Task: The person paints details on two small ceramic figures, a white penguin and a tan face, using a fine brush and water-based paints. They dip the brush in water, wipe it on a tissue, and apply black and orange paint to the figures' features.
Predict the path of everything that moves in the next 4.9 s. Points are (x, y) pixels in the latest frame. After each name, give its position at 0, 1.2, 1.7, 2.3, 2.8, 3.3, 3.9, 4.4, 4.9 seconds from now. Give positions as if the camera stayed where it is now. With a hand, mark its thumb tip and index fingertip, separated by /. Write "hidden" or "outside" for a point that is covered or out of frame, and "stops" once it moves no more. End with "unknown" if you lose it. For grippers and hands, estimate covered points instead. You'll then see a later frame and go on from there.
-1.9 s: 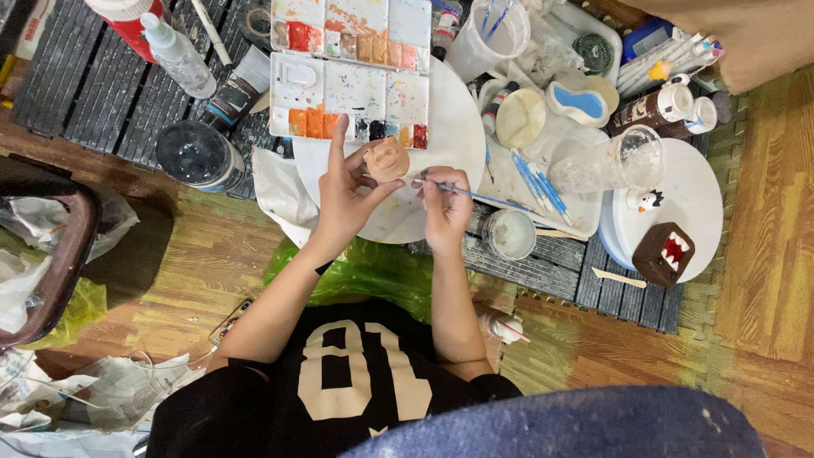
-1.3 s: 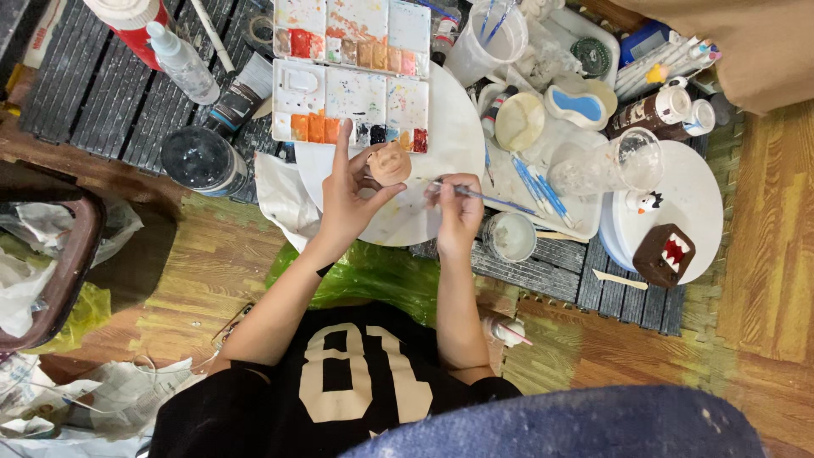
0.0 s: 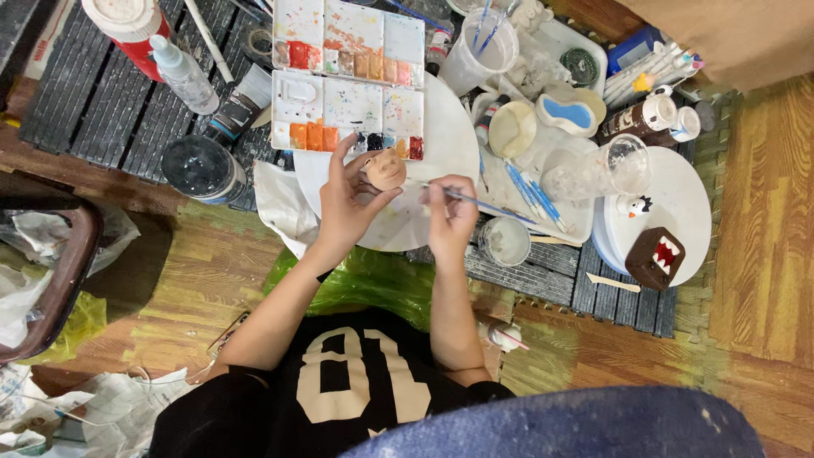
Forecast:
fine blue paintbrush: (473, 201) (472, 161) (469, 158) (468, 159) (471, 158) (490, 192) (477, 201) (472, 211) (481, 200)
left hand: (398, 192)/(354, 136) (399, 195)/(364, 147) (398, 195)/(364, 148) stops
right hand: (431, 186)/(436, 184) (430, 166)/(428, 168) (429, 161)/(426, 164) (429, 162)/(425, 165) (429, 161)/(426, 165) (480, 179)/(473, 180) (457, 188)/(450, 181) (427, 200)/(437, 193) (433, 190)/(445, 185)

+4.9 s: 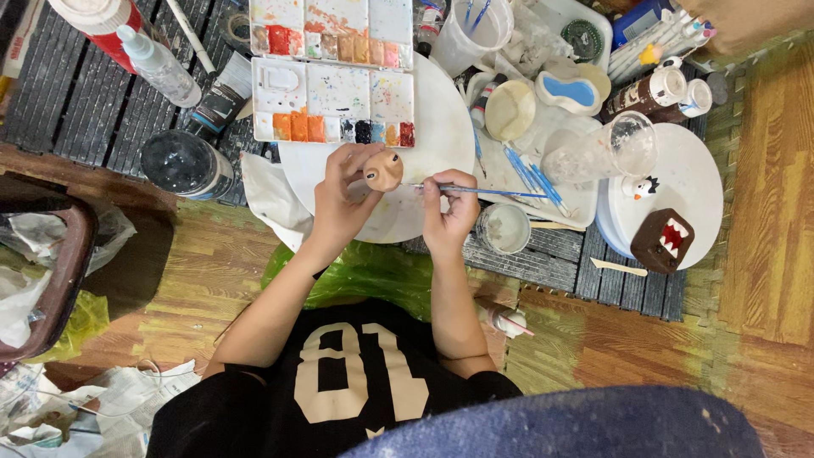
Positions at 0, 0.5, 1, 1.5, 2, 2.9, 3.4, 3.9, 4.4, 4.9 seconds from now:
tan ceramic face figure: (383, 170) (382, 170) (382, 169) (381, 169) (384, 172) (385, 173) (405, 187) (400, 185) (392, 189) (392, 189)
fine blue paintbrush: (477, 191) (467, 189) (461, 195) (474, 191) (459, 179) (448, 194) (449, 210) (447, 211) (447, 218) (483, 215)
left hand: (384, 186)/(359, 144) (383, 186)/(359, 142) (384, 185)/(358, 143) (384, 186)/(361, 144) (386, 187)/(361, 144) (392, 191)/(364, 146) (405, 205)/(388, 160) (402, 211)/(393, 158) (359, 216)/(353, 180) (292, 232)/(279, 204)
right hand: (428, 181)/(439, 177) (421, 182)/(433, 178) (412, 184)/(424, 182) (424, 179)/(436, 177) (425, 173)/(437, 168) (436, 185)/(433, 175) (434, 188)/(433, 180) (430, 189)/(430, 182) (428, 193)/(429, 186) (478, 187)/(471, 164)

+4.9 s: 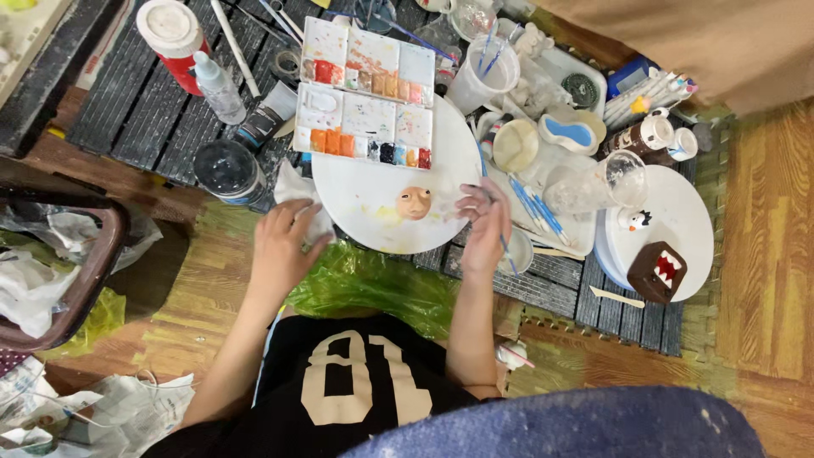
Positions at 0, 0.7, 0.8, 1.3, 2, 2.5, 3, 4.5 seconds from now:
tan ceramic face figure: (413, 202) (413, 202) (413, 202) (413, 202) (413, 202) (413, 202) (423, 200) (627, 212)
fine blue paintbrush: (499, 229) (433, 19) (423, 3) outside (424, 34) stops
left hand: (324, 234)/(316, 208) (313, 209)/(321, 196) (315, 209)/(320, 196) (320, 203)/(316, 196) (314, 203)/(324, 200) (361, 191)/(373, 179) (360, 196)/(376, 184) (573, 221)/(591, 206)
right hand: (494, 203)/(489, 182) (433, 17)/(439, 17) (420, 2)/outside (390, 6)/(407, 5) (443, 26)/outside (397, 221)/(457, 181) (402, 208)/(457, 185) (609, 213)/(662, 206)

